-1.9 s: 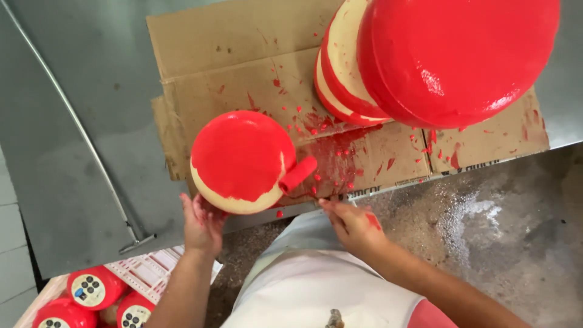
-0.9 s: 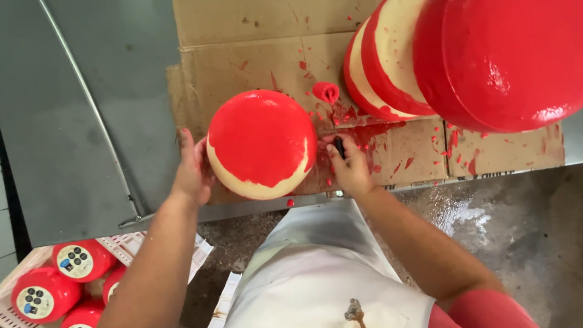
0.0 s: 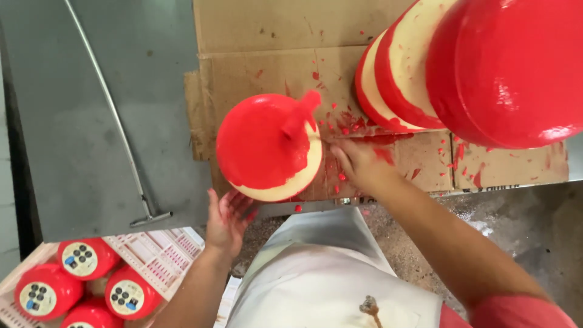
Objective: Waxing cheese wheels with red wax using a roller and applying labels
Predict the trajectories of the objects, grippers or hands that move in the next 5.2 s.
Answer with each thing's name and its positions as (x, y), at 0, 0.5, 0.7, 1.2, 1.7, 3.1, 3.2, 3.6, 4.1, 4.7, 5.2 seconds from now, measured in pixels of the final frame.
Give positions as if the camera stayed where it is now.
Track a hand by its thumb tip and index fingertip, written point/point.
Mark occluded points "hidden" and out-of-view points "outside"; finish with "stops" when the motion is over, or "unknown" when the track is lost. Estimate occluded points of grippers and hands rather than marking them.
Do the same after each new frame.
small wax roller with black handle: (302, 118) (234, 175) (211, 185) (196, 201) (207, 198) (211, 196) (213, 193) (208, 195) (199, 203) (208, 198) (208, 199)
left hand: (208, 188)/(239, 187) (292, 199)/(305, 188) (271, 201)/(290, 198) (255, 219)/(271, 210) (264, 221)/(278, 213) (267, 223)/(281, 217) (268, 221)/(282, 215) (264, 223)/(278, 216) (257, 228)/(272, 220) (266, 226)/(280, 218) (266, 228)/(279, 220)
right hand: (332, 151)/(330, 144) (298, 213)/(295, 198) (338, 166)/(332, 150) (346, 140)/(352, 132) (320, 170)/(315, 144) (316, 192)/(309, 168) (315, 200)/(313, 172) (336, 149)/(343, 125) (333, 142)/(321, 126) (332, 153)/(324, 149) (367, 124)/(373, 120)

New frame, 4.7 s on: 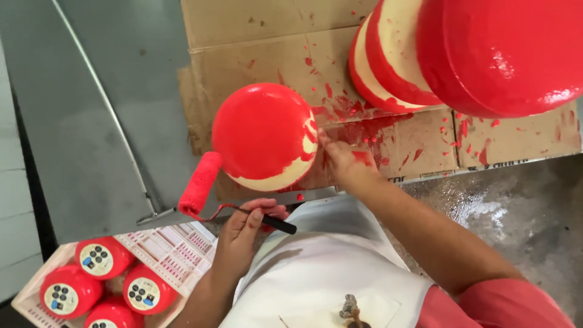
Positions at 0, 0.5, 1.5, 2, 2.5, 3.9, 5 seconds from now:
small wax roller with black handle: (199, 188) (197, 188) (205, 188) (201, 188) (205, 188) (204, 199) (200, 204)
left hand: (258, 212)/(273, 204) (258, 214)/(272, 206) (263, 213)/(278, 206) (259, 213)/(274, 206) (262, 214)/(276, 207) (266, 223)/(280, 216) (262, 225)/(276, 217)
right hand: (326, 137)/(318, 134) (358, 104)/(366, 100) (336, 159)/(329, 140) (399, 194)/(392, 166) (369, 196)/(381, 169) (310, 222)/(305, 194) (313, 174)/(302, 152)

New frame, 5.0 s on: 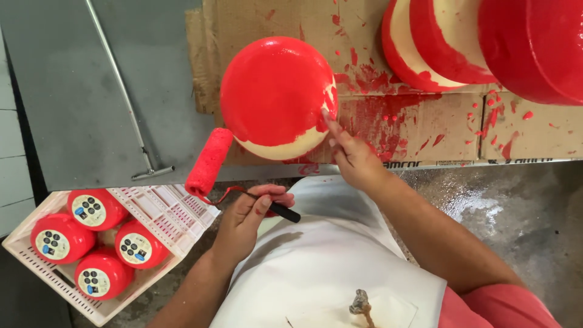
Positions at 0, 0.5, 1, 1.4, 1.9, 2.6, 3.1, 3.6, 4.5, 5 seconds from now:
red-waxed cheese wheel: (278, 97) (278, 97) (278, 97) (278, 97) (280, 100) (289, 105) stops
small wax roller with black handle: (208, 166) (210, 162) (244, 143) (358, 66) (361, 41) (308, 40) (307, 42) (334, 63) (348, 136) (344, 140)
left hand: (272, 197)/(288, 190) (274, 194)/(289, 188) (302, 181)/(318, 164) (234, 137)/(230, 130) (188, 88)/(214, 94) (213, 136)/(237, 131) (204, 141)/(226, 136) (204, 159)/(223, 156) (216, 171)/(231, 166) (243, 213)/(252, 203)
right hand: (329, 150)/(321, 124) (306, 181)/(311, 141) (311, 200)/(302, 187) (375, 142)/(373, 129) (353, 113)/(355, 106) (367, 82)/(367, 69) (368, 107)/(365, 90) (372, 109)/(364, 97) (379, 177)/(377, 166) (381, 177)/(376, 166)

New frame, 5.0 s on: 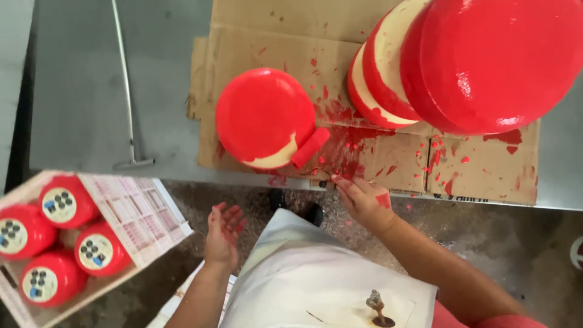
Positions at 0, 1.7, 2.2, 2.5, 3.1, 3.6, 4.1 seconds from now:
small wax roller with black handle: (310, 150) (306, 159) (259, 168) (243, 152) (254, 158) (304, 158) (316, 147)
left hand: (212, 211)/(223, 205) (227, 232)/(231, 228) (226, 233)/(229, 229) (227, 234)/(230, 229) (233, 230)/(235, 225) (237, 222)/(237, 217) (236, 212)/(236, 208)
right hand: (338, 187)/(334, 176) (341, 172)/(344, 163) (285, 191)/(291, 184) (283, 182)/(290, 176) (295, 173)/(301, 171) (336, 168)/(341, 164) (353, 159)/(359, 154)

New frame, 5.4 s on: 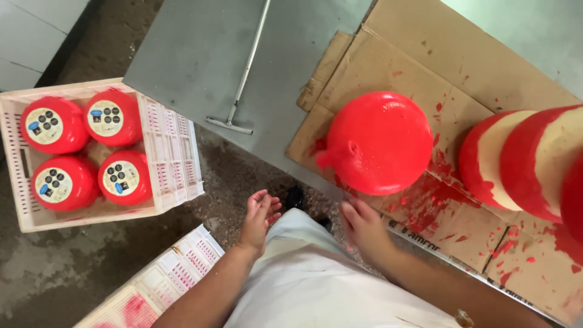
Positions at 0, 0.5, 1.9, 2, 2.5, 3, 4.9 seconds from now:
small wax roller with black handle: (334, 157) (374, 198) (392, 196) (374, 200) (423, 158) (487, 271) outside
left hand: (267, 197)/(267, 193) (268, 182)/(269, 178) (281, 177)/(281, 173) (280, 176)/(280, 172) (299, 171)/(298, 165) (319, 201)/(322, 199) unknown
right hand: (344, 202)/(348, 215) (393, 248)/(385, 244) (407, 247)/(401, 237) (394, 248)/(390, 240) (430, 206)/(424, 196) (472, 323)/(468, 307) outside

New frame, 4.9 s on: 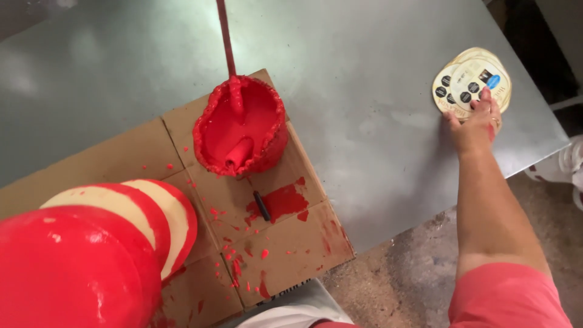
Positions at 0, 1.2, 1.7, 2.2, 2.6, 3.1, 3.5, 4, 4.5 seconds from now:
round Holanda cheese label: (479, 85) (457, 92) (439, 150) outside outside outside outside outside outside
right hand: (447, 114)/(485, 89) (441, 109)/(452, 93) (489, 180)/(528, 146) outside outside outside outside outside outside

